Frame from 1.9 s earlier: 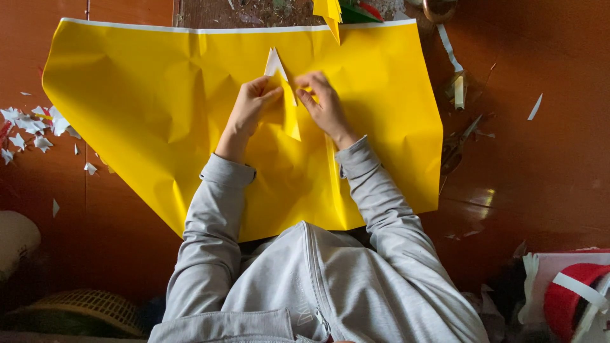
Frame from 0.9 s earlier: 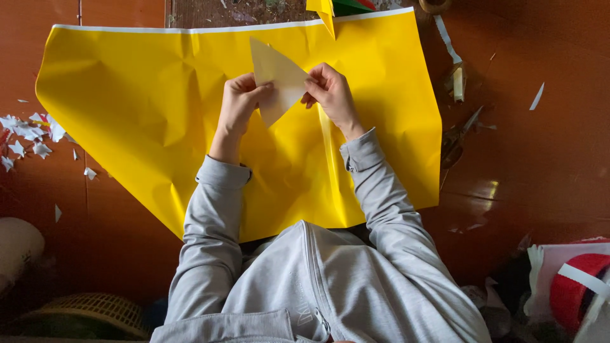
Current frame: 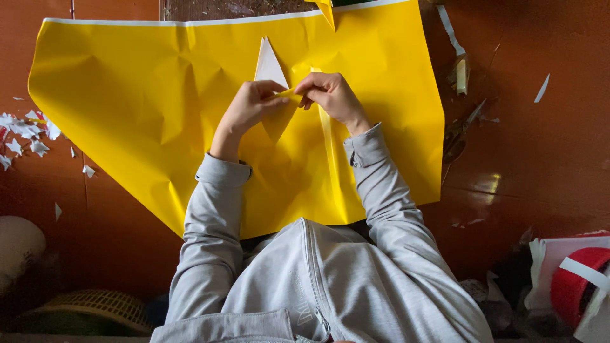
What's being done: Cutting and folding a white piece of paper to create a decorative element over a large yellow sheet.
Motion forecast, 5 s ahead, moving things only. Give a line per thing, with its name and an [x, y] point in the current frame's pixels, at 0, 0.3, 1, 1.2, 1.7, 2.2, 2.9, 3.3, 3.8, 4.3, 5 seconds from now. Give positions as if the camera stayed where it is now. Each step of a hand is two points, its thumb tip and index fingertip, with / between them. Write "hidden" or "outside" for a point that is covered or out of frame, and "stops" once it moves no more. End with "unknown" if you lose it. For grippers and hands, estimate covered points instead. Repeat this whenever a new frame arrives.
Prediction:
yellow paper triangle with white back: [280, 111] [283, 108] [285, 94] [281, 85] [281, 84] [278, 87] [286, 115] [285, 118] [279, 125] [287, 115] [297, 97]
left hand: [284, 96]/[285, 93] [285, 93]/[284, 95] [285, 87]/[286, 86] [277, 76]/[279, 76] [271, 74]/[272, 70] [271, 71]/[273, 71] [288, 91]/[287, 96] [288, 90]/[288, 94] [282, 98]/[282, 96] [295, 89]/[293, 87] [276, 89]/[280, 96]
right hand: [306, 89]/[297, 92] [301, 89]/[296, 76] [296, 83]/[300, 86] [287, 99]/[289, 106] [289, 95]/[293, 103] [287, 98]/[289, 106] [291, 84]/[296, 88] [292, 83]/[295, 86] [295, 81]/[297, 88] [294, 85]/[296, 86] [319, 69]/[322, 73]

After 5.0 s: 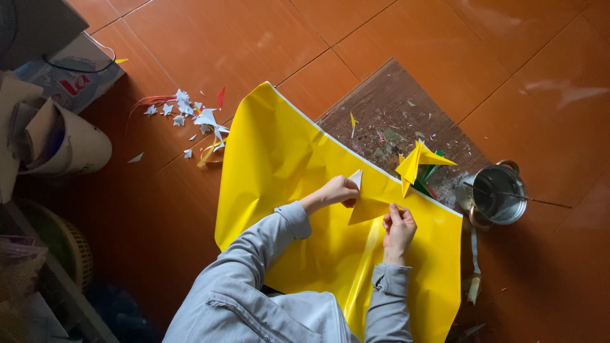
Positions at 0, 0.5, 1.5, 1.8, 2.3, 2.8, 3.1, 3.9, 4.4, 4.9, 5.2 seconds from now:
yellow paper triangle with white back: [367, 209] [366, 196] [356, 204] [358, 202] [358, 204] [360, 200] [353, 206] [368, 206] [363, 192] [410, 172] [410, 172]
left hand: [358, 194]/[356, 200] [362, 191]/[366, 189] [363, 204]/[363, 211] [366, 203]/[365, 209] [368, 200]/[362, 209] [366, 199]/[359, 208] [367, 200]/[363, 206] [360, 200]/[359, 203] [358, 186]/[357, 188] [345, 175]/[340, 162] [350, 184]/[346, 178]
right hand: [394, 203]/[394, 207] [381, 208]/[382, 206] [372, 201]/[370, 198] [375, 194]/[372, 195] [384, 193]/[379, 193] [398, 195]/[395, 196] [371, 194]/[369, 198] [393, 195]/[391, 201] [367, 196]/[363, 197] [369, 193]/[374, 185] [367, 194]/[376, 186]

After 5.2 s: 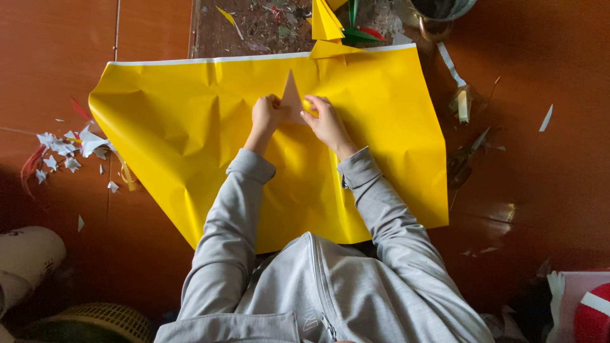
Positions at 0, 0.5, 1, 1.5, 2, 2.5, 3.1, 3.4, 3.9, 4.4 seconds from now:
yellow paper triangle with white back: hidden [299, 103] [299, 112] [306, 99] [290, 130] [293, 132] [293, 132] [291, 128] [288, 112] [291, 119]
stack of white-backed yellow paper triangles: [291, 99] [286, 94] [279, 126] [271, 123] [277, 105] stops
left hand: [284, 109]/[277, 107] [278, 101]/[284, 104] [275, 107]/[272, 101] [265, 98]/[268, 99] [286, 114]/[287, 116] [292, 117]/[295, 108] [291, 116]/[294, 110] [291, 114]/[289, 102] [285, 109]/[287, 107] [275, 123]/[283, 119]
right hand: [301, 112]/[304, 96] [304, 108]/[305, 99] [303, 114]/[305, 103] [310, 105]/[309, 101] [302, 107]/[299, 108] [303, 105]/[307, 110] [303, 105]/[307, 112] [306, 104]/[307, 106] [311, 99]/[312, 101] [321, 109]/[318, 107]

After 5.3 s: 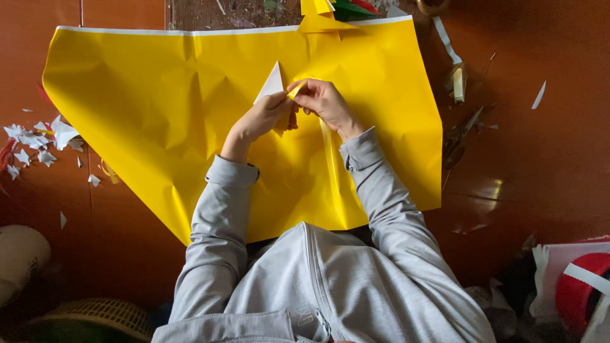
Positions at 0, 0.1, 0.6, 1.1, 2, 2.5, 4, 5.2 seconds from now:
yellow paper triangle with white back: [287, 108] [286, 108] [290, 109] [292, 105] [301, 102] [315, 42] [307, 41] [307, 41]
yellow paper triangle with white back: hidden hidden hidden hidden hidden hidden [274, 99] [287, 90]
stack of white-backed yellow paper triangles: [273, 84] [273, 84] [273, 84] [273, 84] [273, 84] [281, 95] hidden [271, 80]
left hand: [292, 99]/[297, 112] [291, 98]/[296, 111] [294, 100]/[297, 110] [294, 99]/[296, 115] [285, 104]/[286, 107] [267, 99]/[258, 79] [276, 84]/[277, 87] [265, 88]/[276, 89]
right hand: [295, 97]/[289, 90] [294, 96]/[289, 92] [298, 85]/[298, 87] [305, 78]/[306, 85] [313, 73]/[315, 78] [333, 65]/[350, 47] [294, 91]/[299, 84] [319, 78]/[315, 78]

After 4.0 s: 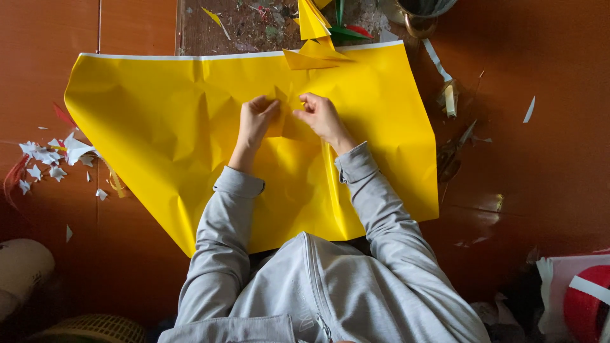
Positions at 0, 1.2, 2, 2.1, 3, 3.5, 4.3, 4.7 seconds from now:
yellow paper triangle with white back: [275, 117] [288, 109] [290, 121] [290, 121] [291, 118] [293, 114] [293, 120] [295, 114]
left hand: [278, 103]/[279, 106] [267, 107]/[278, 108] [295, 117]/[299, 123] [296, 118]/[299, 125] [297, 114]/[299, 126] [296, 112]/[296, 126] [281, 123]/[282, 125] [281, 114]/[282, 111]
right hand: [294, 109]/[299, 103] [318, 98]/[314, 97] [303, 98]/[302, 101] [304, 96]/[303, 99] [305, 96]/[303, 99] [309, 95]/[302, 95] [307, 93]/[308, 99] [313, 91]/[314, 99]

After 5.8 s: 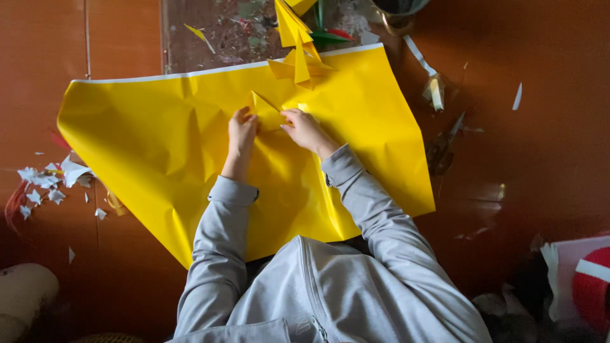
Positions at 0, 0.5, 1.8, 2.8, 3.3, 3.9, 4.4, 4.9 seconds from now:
stack of white-backed yellow paper triangles: [266, 113] [266, 114] [267, 106] [271, 142] [276, 134] [282, 122] [279, 127] [282, 132]
left hand: [255, 114]/[248, 105] [259, 131]/[255, 111] [265, 114]/[267, 108] [273, 126]/[274, 128] [270, 120]/[273, 120] [261, 122]/[270, 104] [259, 113]/[265, 112] [281, 124]/[280, 123]
right hand: [282, 125]/[282, 112] [279, 129]/[276, 115] [295, 106]/[295, 102] [293, 117]/[283, 114] [287, 107]/[292, 111] [297, 99]/[304, 103] [292, 100]/[298, 106] [287, 109]/[290, 110]

